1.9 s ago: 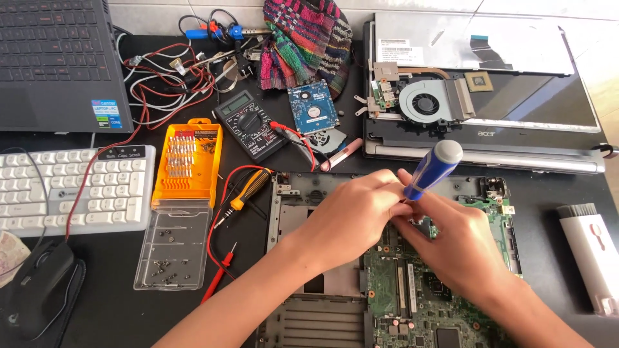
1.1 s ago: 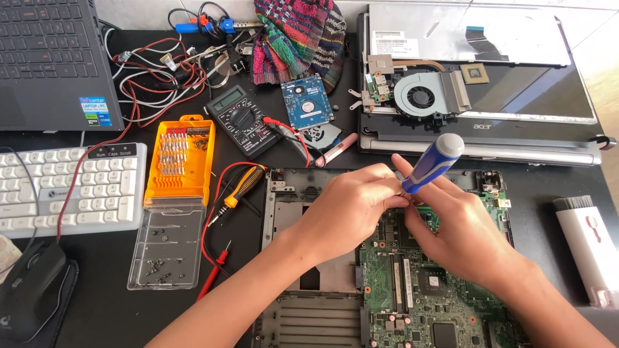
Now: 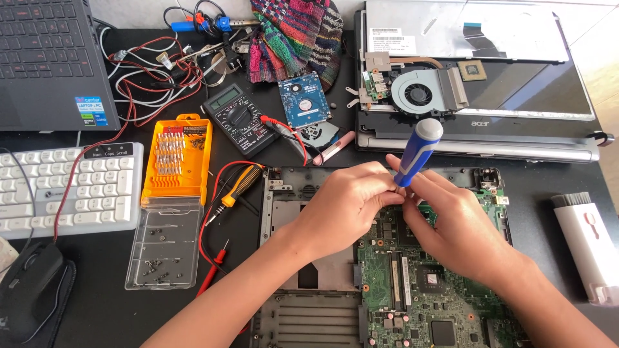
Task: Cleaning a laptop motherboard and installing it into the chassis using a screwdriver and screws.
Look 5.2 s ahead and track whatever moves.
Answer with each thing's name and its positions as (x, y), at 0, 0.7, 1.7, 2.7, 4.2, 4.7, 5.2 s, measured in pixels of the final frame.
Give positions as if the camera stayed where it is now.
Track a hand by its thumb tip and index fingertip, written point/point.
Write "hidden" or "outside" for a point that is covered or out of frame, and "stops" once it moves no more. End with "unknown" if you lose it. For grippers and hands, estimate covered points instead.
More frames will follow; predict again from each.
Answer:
blue and grey screwdriver: (410, 164) (412, 163) (420, 160) (423, 166) (420, 170) (421, 173) (425, 183)
left hand: (396, 196)/(410, 187) (396, 194)/(409, 183) (400, 192)/(412, 188) (396, 194)/(406, 192) (392, 195)/(397, 199) (392, 200)/(394, 203) (408, 210)/(395, 211)
right hand: (409, 203)/(389, 161) (399, 205)/(391, 198) (395, 205)/(394, 198) (397, 209)/(394, 199) (418, 195)/(411, 184) (455, 176)/(431, 162) (428, 191)/(446, 160)

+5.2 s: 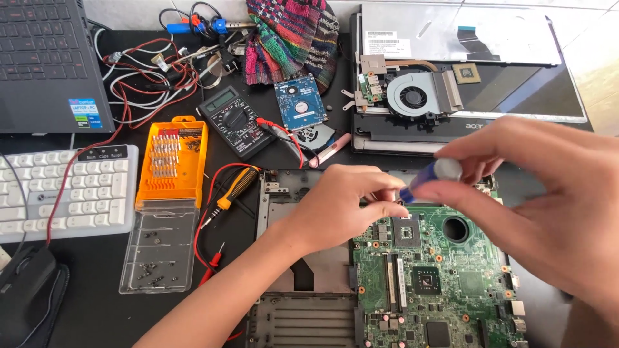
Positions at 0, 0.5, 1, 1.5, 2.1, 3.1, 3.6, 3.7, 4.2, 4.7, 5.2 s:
blue and grey screwdriver: (420, 184) (416, 185) (412, 183) (399, 168) (410, 195) (427, 174) (416, 181) (415, 183) (417, 187) (420, 181) (418, 173)
left hand: (403, 210)/(390, 211) (400, 204)/(400, 208) (393, 200)/(394, 210) (381, 195)/(393, 206) (395, 204)/(377, 218) (400, 210)/(397, 208) (393, 203)/(390, 209) (392, 203)/(393, 207) (385, 242)/(379, 211) (379, 246)/(375, 207) (376, 245)/(375, 207)
right hand: (422, 191)/(439, 161) (434, 184)/(409, 155) (439, 176)/(404, 148) (437, 168)/(408, 127) (399, 217)/(384, 152) (402, 192)/(415, 162) (423, 187)/(400, 167) (422, 188)/(407, 168) (415, 205)/(433, 188) (404, 198)/(433, 169) (387, 184)/(447, 177)

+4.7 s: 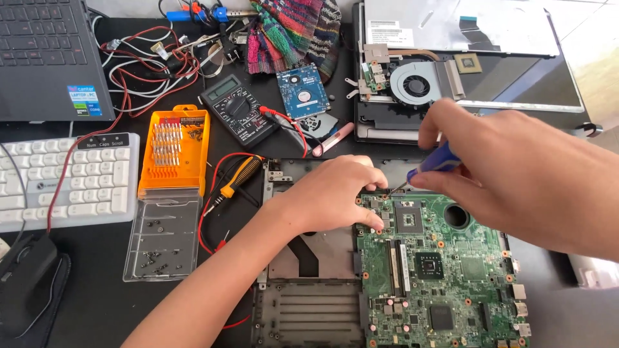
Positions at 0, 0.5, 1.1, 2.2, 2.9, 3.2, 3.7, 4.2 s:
right hand: (413, 183)/(441, 154) (396, 169)/(456, 161) (402, 159)/(441, 131) (421, 176)/(415, 155) (418, 172)/(413, 144) (409, 163)/(440, 143) (407, 186)/(441, 165) (409, 183)/(412, 163)

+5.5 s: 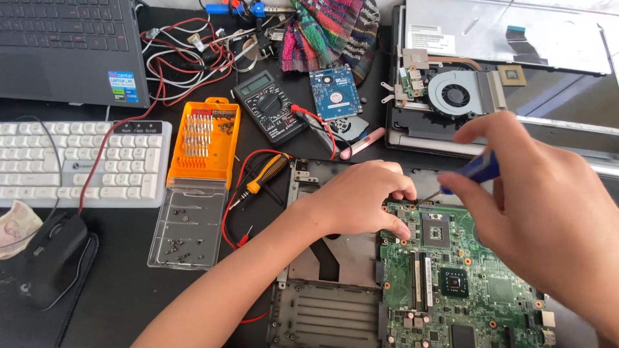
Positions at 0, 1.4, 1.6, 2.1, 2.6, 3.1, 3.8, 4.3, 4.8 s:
blue and grey screwdriver: (466, 175) (280, 227) (114, 242) (120, 236) (136, 226) (51, 258) (36, 264) (52, 260) (228, 240)
left hand: (408, 240)/(409, 204) (320, 261)/(323, 245) (202, 255)/(208, 256) (170, 247)/(169, 246) (188, 237)/(188, 241) (129, 232)/(134, 241) (103, 231)/(89, 233) (131, 233)/(125, 235) (287, 237)/(285, 240)
right hand: (450, 188)/(459, 149) (384, 279)/(382, 222) (392, 253)/(378, 235) (377, 261)/(367, 265) (378, 261)/(367, 264) (249, 268)/(251, 265) (243, 254)/(228, 265) (270, 263)/(265, 257) (364, 252)/(355, 243)

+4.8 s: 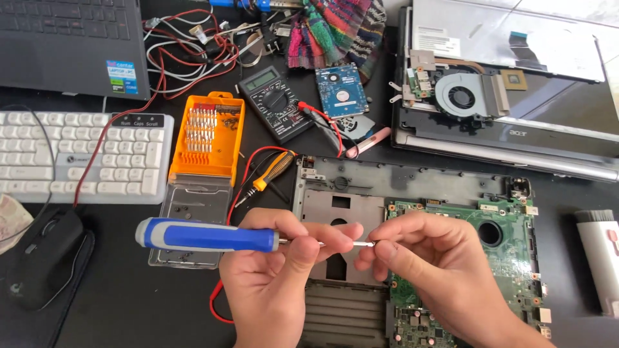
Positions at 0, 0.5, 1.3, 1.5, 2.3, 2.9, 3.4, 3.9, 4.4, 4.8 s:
blue and grey screwdriver: (247, 239) (269, 236) (439, 173) (430, 174) (430, 173) (435, 187) (443, 176) (443, 170) (434, 189) (425, 172)
left hand: (309, 236)/(303, 238) (340, 231)/(329, 233) (434, 197)/(439, 194) (425, 198)/(426, 198) (427, 197)/(428, 197) (422, 198)/(419, 202) (426, 201)/(402, 206) (423, 206)/(408, 213) (412, 203)/(404, 216) (413, 195)/(386, 207)
right hand: (378, 251)/(369, 243) (393, 245)/(382, 240) (415, 214)/(427, 218) (410, 217)/(425, 219) (412, 213)/(427, 219) (501, 164)/(451, 153) (424, 183)/(476, 165) (427, 184)/(438, 152) (459, 196)/(422, 170) (439, 195)/(429, 117)

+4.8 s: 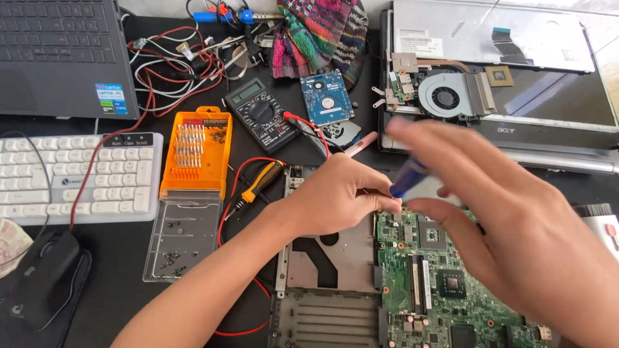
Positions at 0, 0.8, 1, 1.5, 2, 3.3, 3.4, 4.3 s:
blue and grey screwdriver: (405, 180) (414, 190) (432, 165) (407, 179) (409, 200) (415, 190) (415, 188) (409, 201)
left hand: (398, 202)/(372, 215) (403, 207)/(370, 215) (414, 214)/(399, 217) (399, 204)/(384, 216) (396, 209)/(382, 211) (391, 199)/(393, 222) (385, 199)/(373, 216) (394, 208)/(393, 217)
right hand: (416, 204)/(401, 127) (450, 191)/(397, 166) (410, 186)/(431, 155) (423, 179)/(405, 149) (417, 205)/(392, 185) (384, 213)/(447, 186) (392, 219)/(415, 160) (412, 212)/(393, 165)

